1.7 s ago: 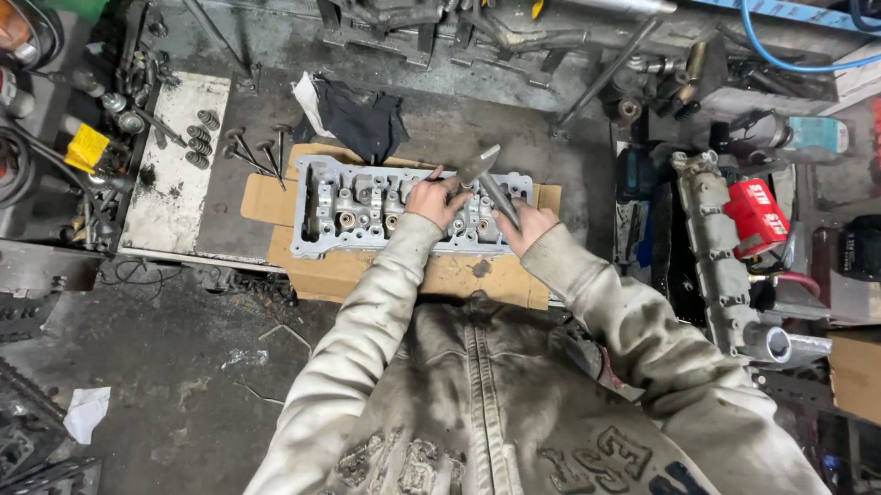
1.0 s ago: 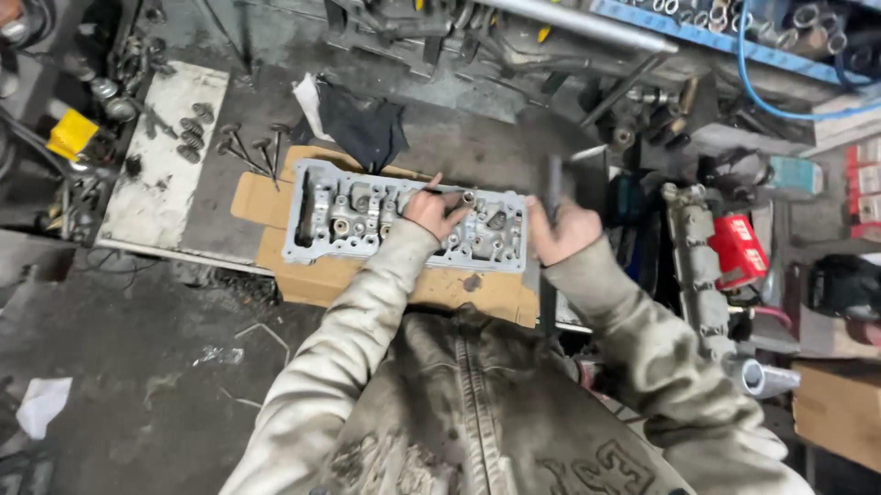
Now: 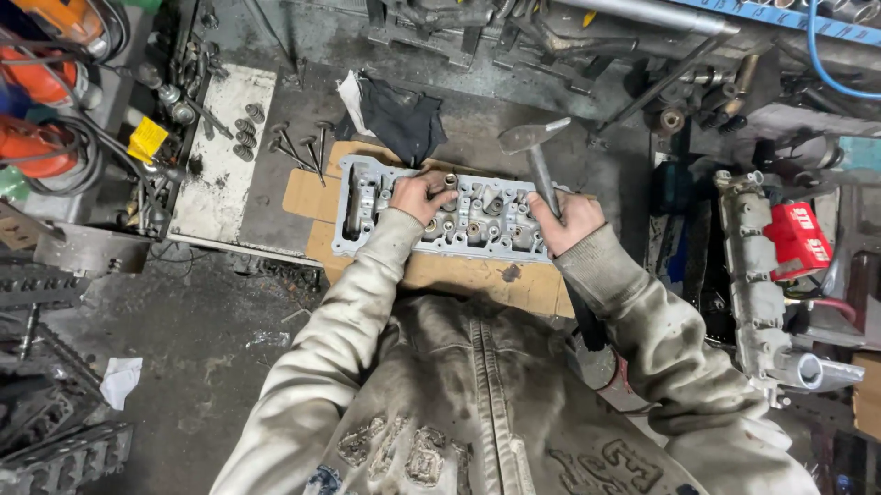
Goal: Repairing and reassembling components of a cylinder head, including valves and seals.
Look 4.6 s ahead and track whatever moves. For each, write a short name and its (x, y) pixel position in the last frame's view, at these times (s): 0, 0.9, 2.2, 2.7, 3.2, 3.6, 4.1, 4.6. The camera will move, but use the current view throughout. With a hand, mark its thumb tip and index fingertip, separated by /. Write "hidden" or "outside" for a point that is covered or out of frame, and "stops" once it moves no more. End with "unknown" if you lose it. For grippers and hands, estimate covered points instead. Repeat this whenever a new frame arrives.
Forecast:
hammer: (545, 186) (488, 212) (535, 207) (542, 206) (531, 211) (522, 215) (520, 222) (512, 232)
steel socket: (449, 180) (453, 187) (441, 183) (449, 194) (454, 201) (455, 198) (455, 200) (454, 205)
left hand: (456, 195)/(442, 178) (459, 200)/(451, 184) (447, 199)/(437, 180) (457, 210)/(448, 187) (459, 215)/(457, 194) (460, 212)/(450, 191) (460, 215)/(452, 193) (454, 219)/(453, 197)
right hand: (533, 194)/(544, 224) (479, 220)/(499, 234) (518, 211)/(523, 238) (526, 213)/(534, 231) (512, 215)/(518, 240) (505, 222)/(517, 247) (503, 227)/(518, 251) (497, 241)/(513, 258)

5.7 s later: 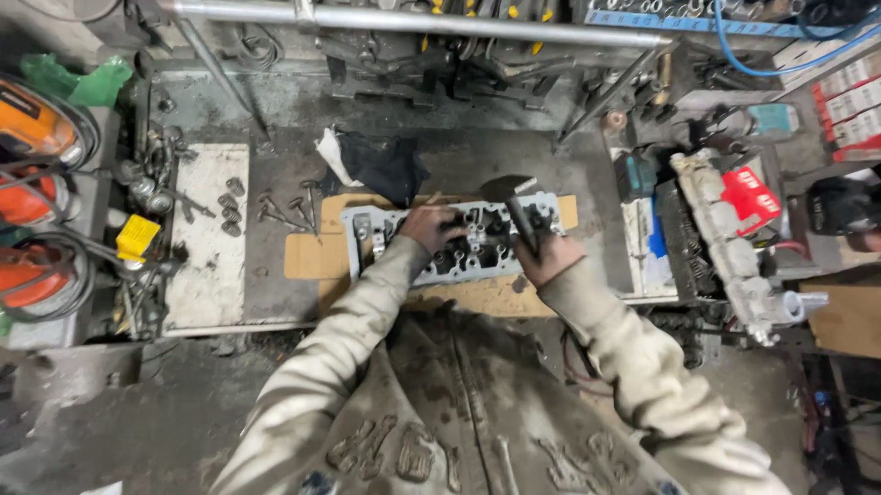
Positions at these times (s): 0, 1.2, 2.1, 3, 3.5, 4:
hammer: (524, 228) (513, 235) (573, 178) (471, 235) (479, 246) (471, 230)
steel socket: (457, 221) (422, 229) (424, 239) (420, 233) (420, 238) (410, 230)
left hand: (465, 231)/(456, 217) (427, 242)/(419, 222) (428, 253)/(418, 238) (426, 247)/(418, 231) (425, 251)/(415, 234) (416, 244)/(407, 228)
right hand: (514, 254)/(531, 262) (504, 249)/(524, 265) (549, 192)/(541, 195) (466, 248)/(484, 255) (465, 254)/(467, 246) (459, 241)/(478, 249)

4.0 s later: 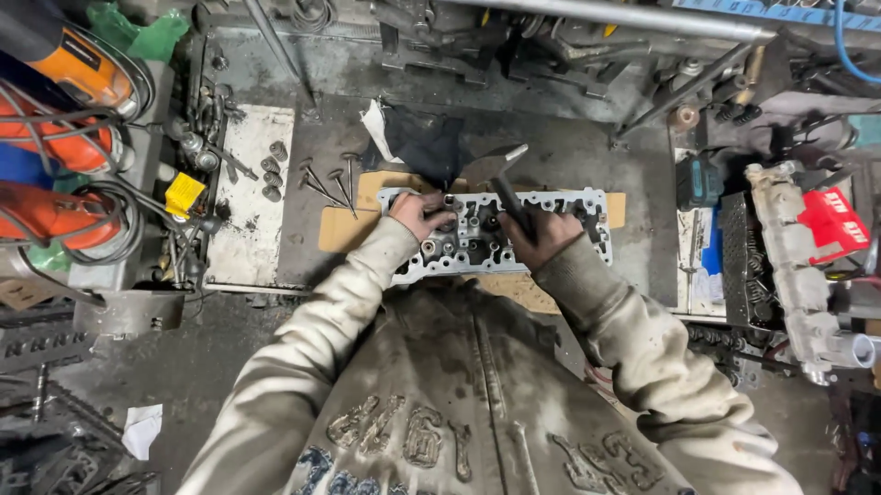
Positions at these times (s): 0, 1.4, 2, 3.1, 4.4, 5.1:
hammer: (515, 209) (707, 238) (699, 177) (705, 96) stops
steel socket: (447, 202) (372, 196) (379, 193) (409, 185) stops
left hand: (452, 217)/(445, 200) (379, 205)/(367, 190) (381, 208)/(366, 188) (482, 210)/(476, 190) (501, 230)/(497, 226) (502, 227)/(497, 222)
right hand: (501, 220)/(519, 229) (674, 256)/(684, 269) (645, 193)/(667, 189) (558, 164)/(557, 160) (516, 226)/(518, 219) (513, 227)/(514, 219)

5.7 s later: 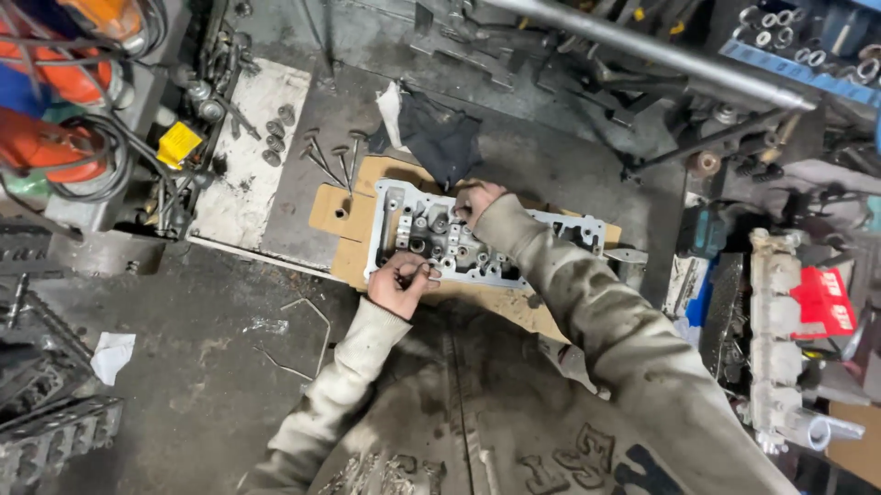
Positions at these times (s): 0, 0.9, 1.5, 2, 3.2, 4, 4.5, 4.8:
valve spring: (439, 224) (439, 224) hidden hidden hidden (464, 243) (452, 221) (441, 219)
left hand: (425, 267)/(425, 265) (431, 260)/(434, 257) (468, 265)/(471, 261) (451, 240)/(459, 225) (505, 243)/(513, 224) (461, 252)/(459, 231) (453, 237)/(453, 222) (443, 230)/(440, 214)
right hand: (461, 211)/(460, 204) (454, 216)/(460, 199) (489, 282)/(493, 270) (522, 271)/(526, 264) (522, 237)/(531, 232) (569, 250)/(569, 241) (514, 242)/(508, 222) (506, 237)/(508, 224)

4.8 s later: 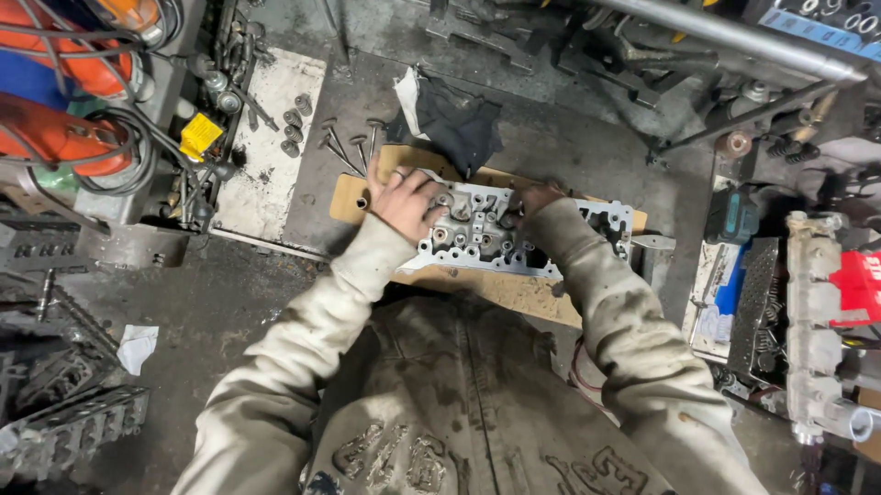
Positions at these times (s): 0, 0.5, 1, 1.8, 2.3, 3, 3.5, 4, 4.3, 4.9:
valve spring: (443, 201) (270, 198) (286, 187) (283, 175) (293, 162) stops
valve spring: (511, 214) (500, 217) (258, 132) hidden hidden outside (309, 58) (222, 185) (239, 190) (281, 172)
left hand: (444, 212)/(441, 195) (278, 207)/(257, 197) (288, 200)/(272, 187) (270, 184)/(250, 179) (250, 194)/(230, 189) (252, 198)/(235, 188) (271, 203)/(243, 190) (259, 196)/(237, 186) (259, 195)/(242, 191) (279, 198)/(257, 184)
right hand: (510, 223)/(513, 210) (526, 230)/(526, 216) (310, 149)/(316, 125) (345, 113)/(333, 90) outside outside (342, 67)/(342, 59) (263, 186)/(261, 175) (274, 187)/(270, 175) (313, 156)/(301, 145)

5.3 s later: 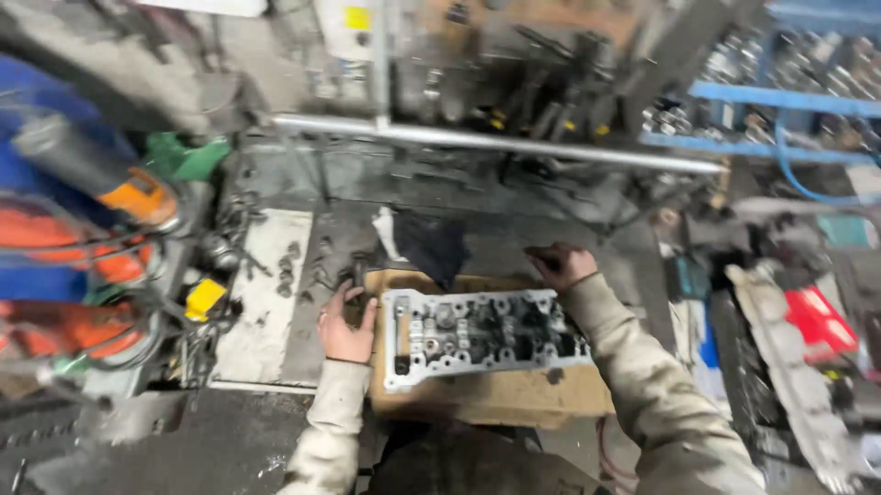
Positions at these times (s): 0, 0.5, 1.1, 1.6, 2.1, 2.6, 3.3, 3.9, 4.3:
aluminium cylinder head: (489, 334) (489, 334) (489, 334) (489, 334) (489, 334) (489, 334) (494, 341) (459, 337) (465, 334)
valve spring: (317, 279) (354, 262) (354, 262) hidden hidden hidden hidden hidden hidden
valve spring: hidden (528, 313) (522, 311) (520, 307) (325, 326) (310, 337) (307, 316) (304, 294) (304, 294)
valve spring: hidden (613, 313) (589, 319) (585, 313) (385, 302) (325, 319) (318, 298) (311, 276) (311, 276)
left hand: (375, 305)/(349, 282) (535, 325)/(534, 302) (528, 327)/(527, 310) (526, 317)/(524, 300) (330, 336)/(318, 321) (312, 346)/(297, 333) (433, 318)/(423, 304) (498, 305)/(483, 306) (268, 333)/(291, 310)
right hand: (531, 261)/(531, 253) (592, 308)/(595, 300) (574, 330)/(578, 313) (567, 317)/(575, 302) (386, 310)/(380, 294) (330, 326)/(324, 317) (541, 273)/(540, 267) (586, 320)/(592, 320) (609, 365)/(609, 356)

